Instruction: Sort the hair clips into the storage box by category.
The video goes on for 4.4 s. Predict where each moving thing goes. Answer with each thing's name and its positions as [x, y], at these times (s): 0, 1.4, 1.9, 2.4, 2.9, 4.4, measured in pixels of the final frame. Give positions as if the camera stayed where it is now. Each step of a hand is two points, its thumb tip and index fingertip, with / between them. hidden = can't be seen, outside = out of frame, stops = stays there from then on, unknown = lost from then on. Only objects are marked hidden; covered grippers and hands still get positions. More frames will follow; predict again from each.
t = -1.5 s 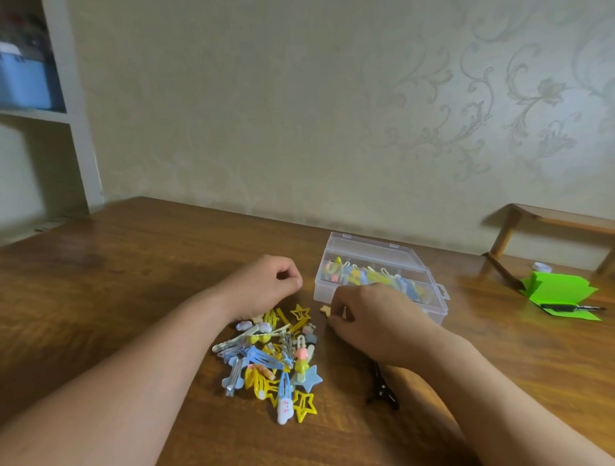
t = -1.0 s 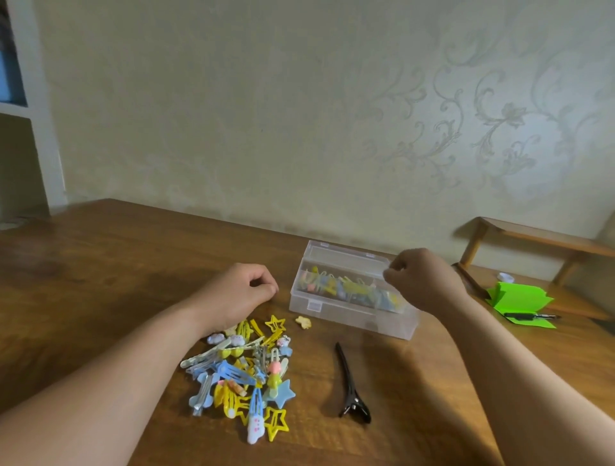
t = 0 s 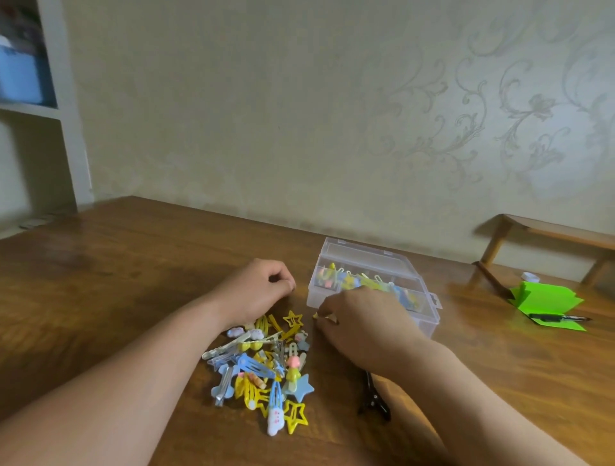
small beige flower clip: [330, 318] [413, 282] hidden hidden hidden hidden
left hand: [291, 280]/[295, 290] [290, 281]/[295, 291] [283, 274]/[293, 281] [280, 274]/[294, 281] [279, 274]/[293, 280] [282, 271]/[297, 266]
right hand: [320, 309]/[320, 310] [427, 278]/[420, 285] [317, 292]/[305, 289] [301, 311]/[290, 303] [306, 314]/[290, 303] [336, 286]/[321, 285]

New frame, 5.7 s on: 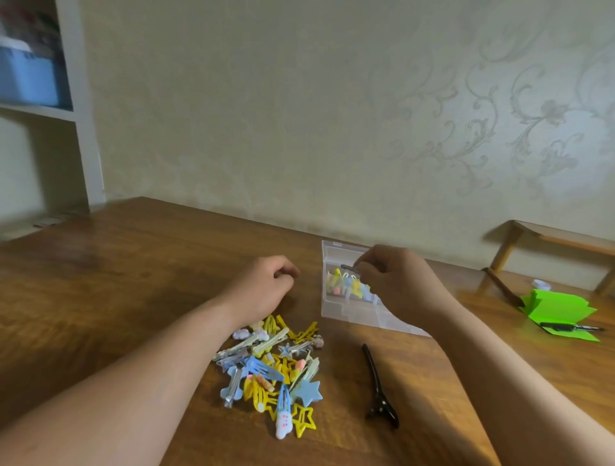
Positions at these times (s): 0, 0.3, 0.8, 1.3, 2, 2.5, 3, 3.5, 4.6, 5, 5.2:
small gray-blue hair clip: [350, 269] [338, 292] hidden hidden hidden hidden hidden hidden hidden hidden hidden
silver star alligator clip: [296, 349] [296, 349] [296, 349] [296, 349] [292, 345] [350, 284] [341, 305] hidden hidden hidden hidden
small round pinkish-white clip: [318, 341] [318, 341] [318, 341] [318, 341] [318, 341] [318, 341] [318, 341] [322, 343] [420, 284] hidden hidden
right hand: [365, 262]/[354, 269] [341, 288]/[349, 301] [331, 273]/[330, 285] [300, 349]/[281, 342] [297, 346]/[300, 340] [352, 277]/[357, 280] [339, 282]/[345, 301] [315, 333]/[313, 325] [421, 279]/[419, 282] [371, 265]/[367, 267] [332, 300]/[317, 302]

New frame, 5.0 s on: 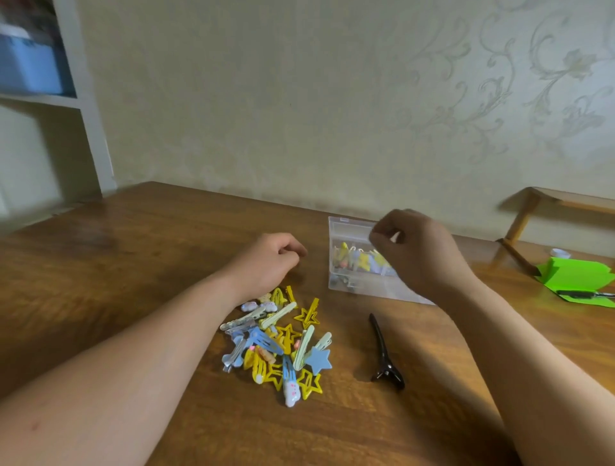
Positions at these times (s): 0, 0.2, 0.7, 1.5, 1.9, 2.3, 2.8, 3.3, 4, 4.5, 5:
yellow star alligator clip: [308, 315] [308, 315] [308, 293] [341, 268] [340, 274] stops
pale green alligator clip: [323, 342] [323, 342] [323, 342] [323, 342] [323, 342] [321, 343] [330, 294] [368, 263] [354, 281] hidden hidden
cream clip with pink and yellow beads: [303, 348] [303, 348] [303, 348] [303, 348] [303, 348] [303, 348] [303, 348] [303, 348] [303, 348] [302, 344] [385, 241]
right hand: [377, 235]/[373, 238] [337, 271]/[322, 273] [325, 288]/[320, 288] [344, 252]/[346, 267] [338, 248]/[339, 260] [323, 332]/[320, 327] [351, 283]/[356, 284] [377, 254]/[379, 258] [361, 244]/[359, 258] [290, 324]/[296, 323] [396, 233]/[399, 233]

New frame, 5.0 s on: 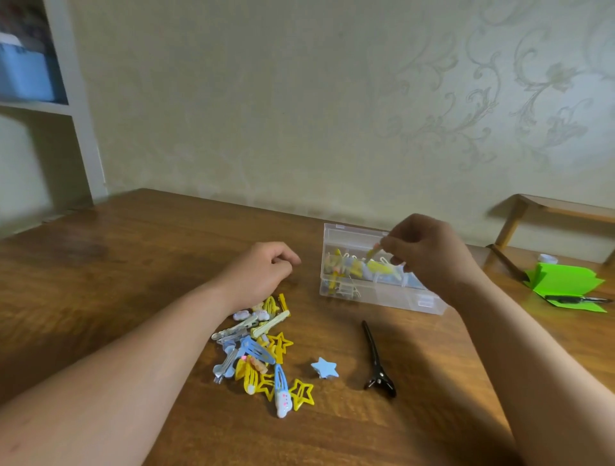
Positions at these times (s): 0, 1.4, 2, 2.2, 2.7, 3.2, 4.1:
cream clip with pink and yellow beads: [377, 249] [357, 288] [357, 288] [357, 288] [357, 288] hidden hidden
light blue star clip: [325, 368] [325, 368] [328, 297] [383, 257] [373, 280] hidden hidden
right hand: [387, 240]/[390, 241] [350, 259]/[346, 259] [325, 303]/[326, 296] [379, 253]/[379, 252] [368, 267]/[367, 272] [329, 266]/[324, 270] [287, 327]/[292, 331]

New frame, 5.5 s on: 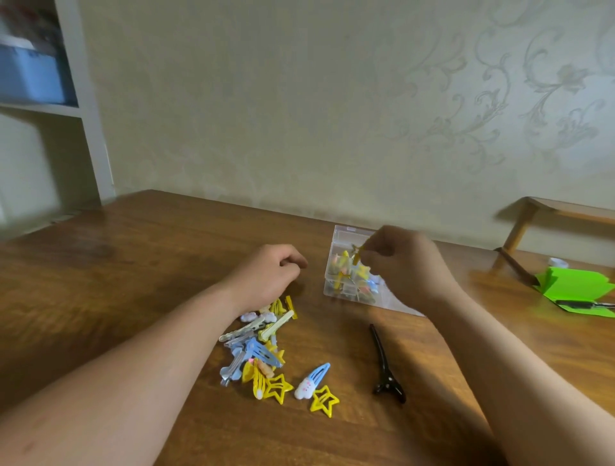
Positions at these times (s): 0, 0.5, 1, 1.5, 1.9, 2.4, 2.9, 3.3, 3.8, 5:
yellow star alligator clip: [357, 261] [342, 274] stops
blue snap clip with white charm: [311, 381] [311, 381] [311, 381] [311, 369] [387, 252] [373, 281] hidden hidden hidden hidden
yellow star snap clip: [325, 401] [325, 401] [325, 401] [325, 401] [325, 401] [325, 401] [325, 401] [320, 387] [367, 271] hidden
right hand: [369, 253]/[363, 252] [370, 262]/[352, 259] [321, 355]/[308, 342] [320, 378]/[318, 362] [382, 253]/[389, 244] [367, 260]/[370, 265] [331, 385]/[303, 370] [324, 389]/[309, 367] [369, 262]/[365, 257] [312, 301]/[306, 300]

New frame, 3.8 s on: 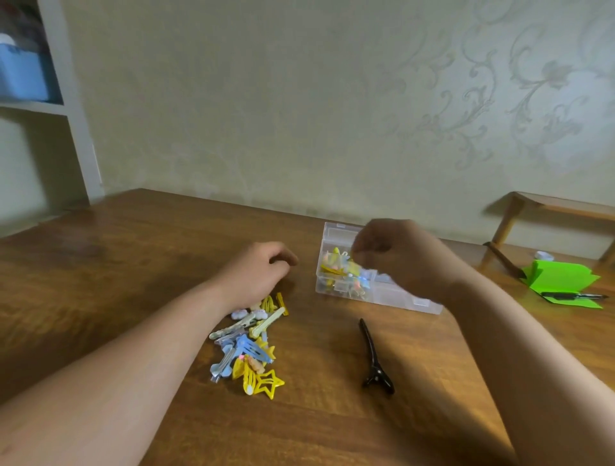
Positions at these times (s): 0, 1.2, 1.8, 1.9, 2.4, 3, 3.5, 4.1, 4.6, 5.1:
yellow star snap clip: [269, 383] [269, 383] [262, 380] [261, 379] [271, 376] [279, 327] [356, 293] [418, 265] [408, 271] [408, 271]
right hand: [358, 258]/[354, 253] [302, 298]/[296, 296] [266, 389]/[262, 364] [265, 387]/[263, 367] [275, 382]/[276, 362] [276, 341]/[283, 324] [388, 238]/[395, 240] [432, 256]/[418, 260] [279, 339]/[268, 321] [274, 340]/[270, 321]

